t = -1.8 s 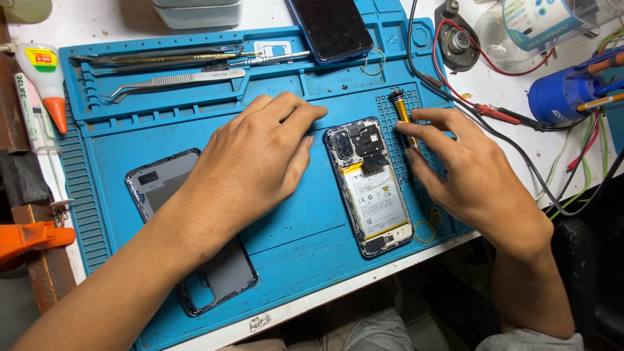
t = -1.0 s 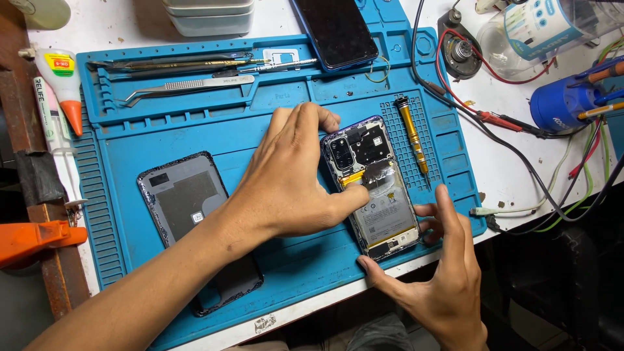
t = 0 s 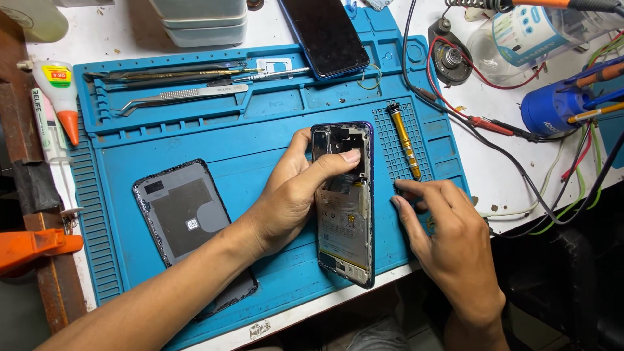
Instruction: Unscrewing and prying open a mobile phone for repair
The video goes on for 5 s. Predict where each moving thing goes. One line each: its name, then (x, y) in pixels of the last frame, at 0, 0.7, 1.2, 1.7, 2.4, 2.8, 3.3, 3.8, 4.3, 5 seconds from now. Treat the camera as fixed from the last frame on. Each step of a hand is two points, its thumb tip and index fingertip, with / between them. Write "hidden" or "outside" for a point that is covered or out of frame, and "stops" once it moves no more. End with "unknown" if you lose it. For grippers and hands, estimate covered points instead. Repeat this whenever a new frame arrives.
opened smartphone with purple frame: (345, 203) (343, 204) (345, 200) (364, 235) (336, 170) (340, 176) (345, 178) (347, 189) (348, 187) (353, 187)
left hand: (351, 155)/(344, 136) (342, 159)/(342, 141) (312, 150)/(337, 145) (362, 168)/(382, 178) (379, 173)/(338, 139) (383, 183)/(335, 146) (386, 189)/(335, 150) (389, 190)/(347, 160) (394, 195)/(344, 163) (399, 202)/(345, 164)
right hand: (397, 204)/(399, 183) (403, 201)/(399, 176) (354, 246)/(376, 199) (419, 223)/(399, 217) (381, 225)/(384, 179) (361, 241)/(366, 203) (359, 238)/(367, 192) (371, 239)/(373, 199) (368, 240)/(373, 213) (373, 236)/(384, 204)

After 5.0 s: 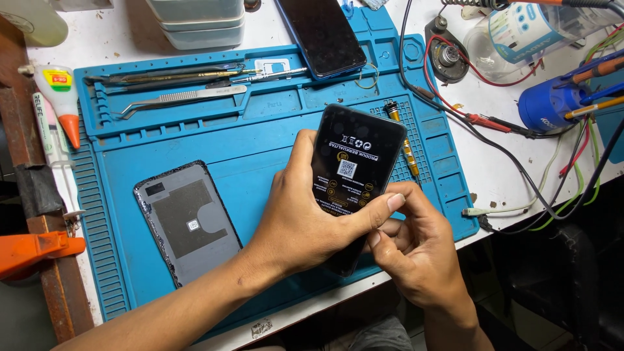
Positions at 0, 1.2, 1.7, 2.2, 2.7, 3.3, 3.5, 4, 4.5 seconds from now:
opened smartphone with purple frame: (351, 185) (354, 202) (352, 216) (352, 217) (353, 232) (369, 163) (323, 182) (313, 183) (309, 179)
left hand: (396, 199)/(342, 162) (385, 243)/(350, 176) (373, 260)/(346, 190) (365, 264)/(352, 191) (349, 272)/(366, 191) (351, 142)/(279, 96) (352, 144)/(303, 137) (357, 157)/(290, 122) (359, 156)/(283, 114)
right hand: (372, 234)/(381, 202) (427, 177)/(407, 188) (419, 201)/(409, 225) (422, 212)/(411, 235) (407, 220)/(372, 193) (419, 232)/(424, 194) (351, 266)/(368, 228) (369, 262)/(357, 233) (363, 261)/(354, 235)

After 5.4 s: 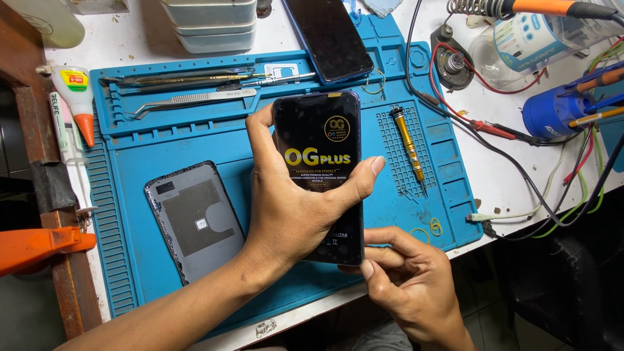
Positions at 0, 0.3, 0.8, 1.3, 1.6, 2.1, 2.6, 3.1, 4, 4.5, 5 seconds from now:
opened smartphone with purple frame: (322, 178) (329, 182) (341, 191) (340, 192) (342, 192) (345, 198) (350, 203) (350, 212) (352, 205) (353, 207) (351, 216)
left hand: (377, 164)/(297, 114) (385, 175)/(312, 115) (390, 177)/(340, 122) (383, 172)/(335, 125) (386, 176)/(338, 124) (391, 185)/(347, 131) (382, 194)/(348, 133) (377, 189)/(351, 140) (386, 207)/(352, 139) (397, 219)/(354, 140) (394, 233)/(355, 150)
right hand: (361, 263)/(354, 242) (358, 264)/(351, 249) (366, 260)/(367, 261) (372, 250)/(366, 258) (368, 238)/(373, 240) (380, 207)/(386, 202) (387, 209)/(379, 167) (392, 219)/(381, 170) (396, 196)/(388, 173) (403, 180)/(394, 165) (412, 165)/(399, 176)

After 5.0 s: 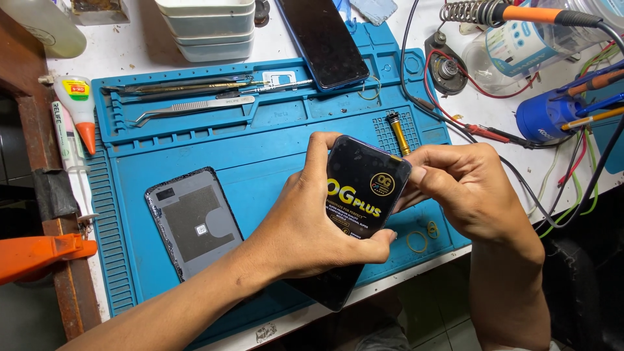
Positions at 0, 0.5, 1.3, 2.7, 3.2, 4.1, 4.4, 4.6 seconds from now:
opened smartphone with purple frame: (348, 220) (347, 239) (349, 253) (345, 227) (344, 220) (349, 224) stops
left hand: (390, 236)/(352, 156) (383, 270)/(364, 183) (373, 291)/(385, 183) (382, 245)/(369, 114) (380, 235)/(371, 124) (387, 237)/(371, 117) (385, 242)/(376, 116) (383, 237)/(372, 116)
right hand: (407, 170)/(395, 181) (418, 209)/(410, 225) (430, 214)/(397, 228) (402, 214)/(384, 170) (389, 203)/(377, 162) (401, 205)/(384, 162) (403, 219)/(388, 165) (403, 228)/(390, 166)

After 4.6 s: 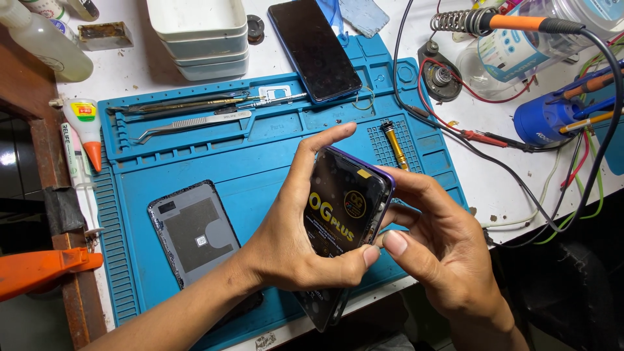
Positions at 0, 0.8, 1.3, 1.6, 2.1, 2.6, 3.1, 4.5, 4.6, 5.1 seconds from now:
opened smartphone with purple frame: (340, 234) (334, 229) (363, 220) (356, 220) (351, 221) (354, 219) (356, 212) (342, 217) stops
left hand: (370, 246)/(357, 129) (352, 247)/(328, 125) (343, 155)/(349, 158) (326, 176)/(336, 157) (312, 188)/(330, 160) (301, 193)/(314, 177) (301, 194)/(305, 184) (281, 212)/(292, 206) stops
right hand: (390, 237)/(379, 175) (341, 308)/(365, 189) (362, 272)/(397, 197) (350, 261)/(385, 207) (339, 257)/(387, 209) (350, 307)/(399, 258) (379, 190)/(363, 174) (346, 205)/(334, 200) stops

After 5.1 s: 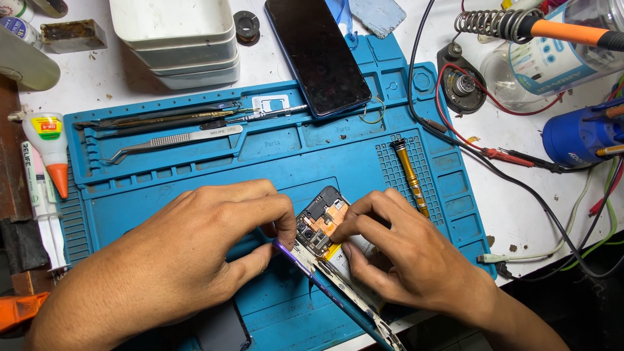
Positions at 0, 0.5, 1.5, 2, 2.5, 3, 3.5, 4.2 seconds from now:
right hand: (345, 247)/(336, 237) (341, 248)/(334, 235) (338, 263)/(330, 241) (347, 249)/(346, 226) (351, 231)/(345, 223) (344, 228)/(350, 216) (344, 256)/(332, 240) (342, 242)/(330, 236)

